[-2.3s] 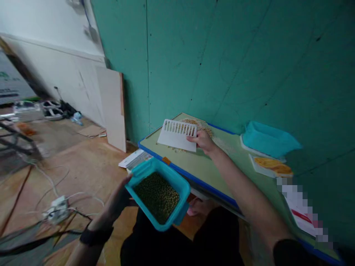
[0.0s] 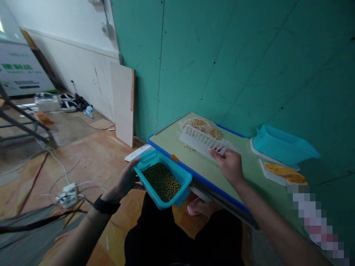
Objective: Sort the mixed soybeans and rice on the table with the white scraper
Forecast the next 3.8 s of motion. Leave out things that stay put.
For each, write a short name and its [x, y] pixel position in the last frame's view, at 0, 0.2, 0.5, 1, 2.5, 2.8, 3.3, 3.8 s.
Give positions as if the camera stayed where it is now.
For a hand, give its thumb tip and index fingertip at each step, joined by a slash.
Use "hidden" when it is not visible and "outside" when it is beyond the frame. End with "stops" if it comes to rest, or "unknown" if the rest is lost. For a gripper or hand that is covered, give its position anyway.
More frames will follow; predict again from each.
white slotted scraper: [203, 143] [203, 139] [198, 138] [195, 139] [212, 144] [209, 145] [203, 148] [200, 157]
turquoise tub of beans: [163, 180] [175, 195] [179, 200] [179, 200] [178, 193] stops
mixed soybeans and rice: [203, 129] [199, 123] [202, 123] [202, 124] [196, 126] [199, 125] [202, 127] [202, 128]
left hand: [139, 158]/[148, 163] [155, 169]/[163, 173] [158, 172]/[166, 174] [157, 172]/[164, 174] [156, 171]/[164, 173] stops
right hand: [207, 150]/[207, 151] [208, 142]/[210, 142] [203, 142]/[206, 141] [201, 141]/[204, 143] [215, 146]/[220, 148] [213, 149]/[218, 150] [209, 152]/[212, 152] [209, 161]/[210, 162]

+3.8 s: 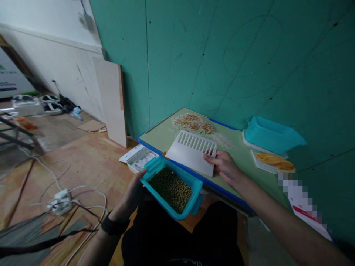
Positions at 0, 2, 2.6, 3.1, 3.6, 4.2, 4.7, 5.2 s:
white slotted scraper: [192, 152] [182, 136] [204, 138] [217, 132] [162, 151] [224, 145] [218, 134] [212, 131]
turquoise tub of beans: [171, 188] [167, 193] [169, 192] [169, 193] [166, 195] [169, 195] stops
left hand: [147, 169]/[156, 169] [151, 173]/[156, 170] [148, 175]/[152, 173] [146, 175]/[151, 173] [146, 175]/[150, 173] [149, 177]/[150, 174] [150, 177]/[154, 175] [151, 175]/[155, 173]
right hand: [201, 156]/[203, 157] [171, 146]/[169, 147] [206, 149]/[202, 151] [219, 144]/[216, 147] [180, 164]/[172, 159] [235, 156]/[230, 155] [221, 141]/[219, 141] [215, 137]/[215, 137]

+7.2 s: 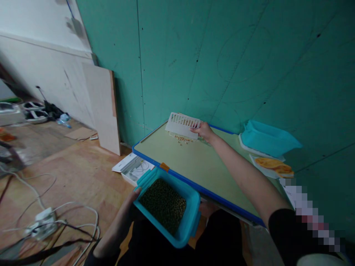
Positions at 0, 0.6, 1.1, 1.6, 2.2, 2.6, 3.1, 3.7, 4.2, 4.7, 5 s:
white slotted scraper: [183, 126] [178, 125] [168, 130] [163, 135] [200, 131] [189, 130] [188, 129] [184, 133] [182, 135] [180, 139] [181, 140]
turquoise tub of beans: [166, 206] [159, 206] [138, 186] [138, 177] [152, 192] [171, 199] stops
mixed soybeans and rice: [184, 132] [183, 134] [191, 129] [191, 129] [191, 129] [187, 131] [187, 133] [190, 126] stops
left hand: [141, 186]/[150, 190] [130, 188]/[141, 188] [109, 174]/[118, 177] [110, 166]/[116, 164] [122, 175]/[130, 173] [147, 178]/[155, 180] [149, 181]/[155, 179] [148, 181]/[156, 182] [148, 181]/[153, 178] [148, 181]/[154, 178] [149, 180]/[153, 175]
right hand: [187, 130]/[189, 127] [183, 130]/[185, 127] [171, 135]/[176, 133] [167, 142]/[172, 140] [202, 136]/[205, 133] [192, 135]/[194, 132] [191, 135]/[193, 132] [189, 139]/[191, 134] [189, 142]/[189, 137] [188, 144]/[188, 140] [188, 145]/[189, 141]

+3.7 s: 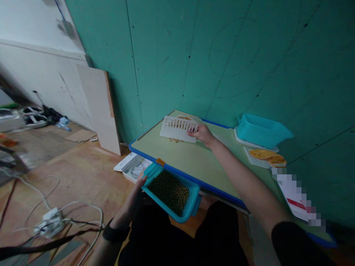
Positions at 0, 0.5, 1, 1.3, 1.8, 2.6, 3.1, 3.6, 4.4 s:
white slotted scraper: [179, 129] [176, 132] [175, 135] [175, 136] [184, 137] [202, 146] [211, 156] [204, 163] [200, 159]
left hand: [146, 176]/[155, 177] [146, 176]/[152, 174] [146, 176]/[152, 174] [147, 175]/[152, 171] [148, 175]/[153, 170] [150, 174]/[155, 167] [148, 174]/[158, 173] [147, 172]/[156, 173] [142, 173]/[152, 175]
right hand: [184, 135]/[185, 130] [183, 137]/[184, 133] [182, 139]/[183, 136] [183, 141]/[184, 137] [191, 143]/[192, 139] [208, 153]/[208, 149] [216, 163]/[216, 162] [210, 171]/[209, 170] [207, 164]/[207, 164]

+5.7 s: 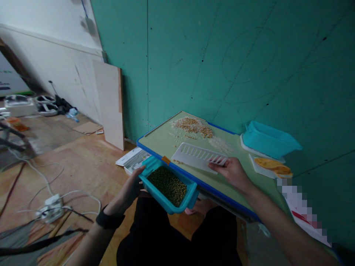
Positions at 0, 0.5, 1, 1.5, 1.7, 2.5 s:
white slotted scraper: [199, 158] [196, 143] [191, 158] [192, 155] [181, 154] [166, 136]
turquoise tub of beans: [168, 185] [168, 185] [169, 186] [171, 188] [172, 191] [166, 197]
left hand: [145, 166]/[153, 169] [145, 167]/[153, 169] [145, 167]/[153, 168] [148, 169]/[156, 173] [149, 171]/[157, 175] [150, 173]/[156, 175]
right hand: [205, 164]/[206, 165] [200, 149]/[201, 150] [197, 163]/[197, 164] [201, 162]/[195, 160] [195, 166]/[186, 160] [155, 141]/[154, 141]

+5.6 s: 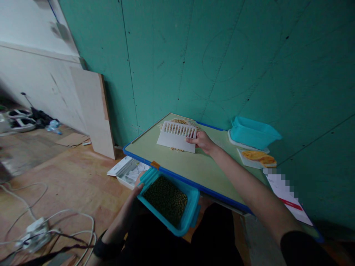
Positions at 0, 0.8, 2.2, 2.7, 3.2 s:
white slotted scraper: [177, 137] [171, 142] [178, 165] [217, 159] [201, 184]
turquoise tub of beans: [168, 201] [166, 199] [161, 197] [170, 201] [176, 203]
left hand: [143, 181]/[149, 176] [141, 182]/[149, 181] [133, 176]/[144, 180] [141, 178]/[152, 179] [149, 179]/[153, 168]
right hand: [182, 141]/[185, 138] [178, 147]/[180, 145] [186, 171]/[183, 173] [224, 165]/[224, 167] [218, 194]/[207, 188]

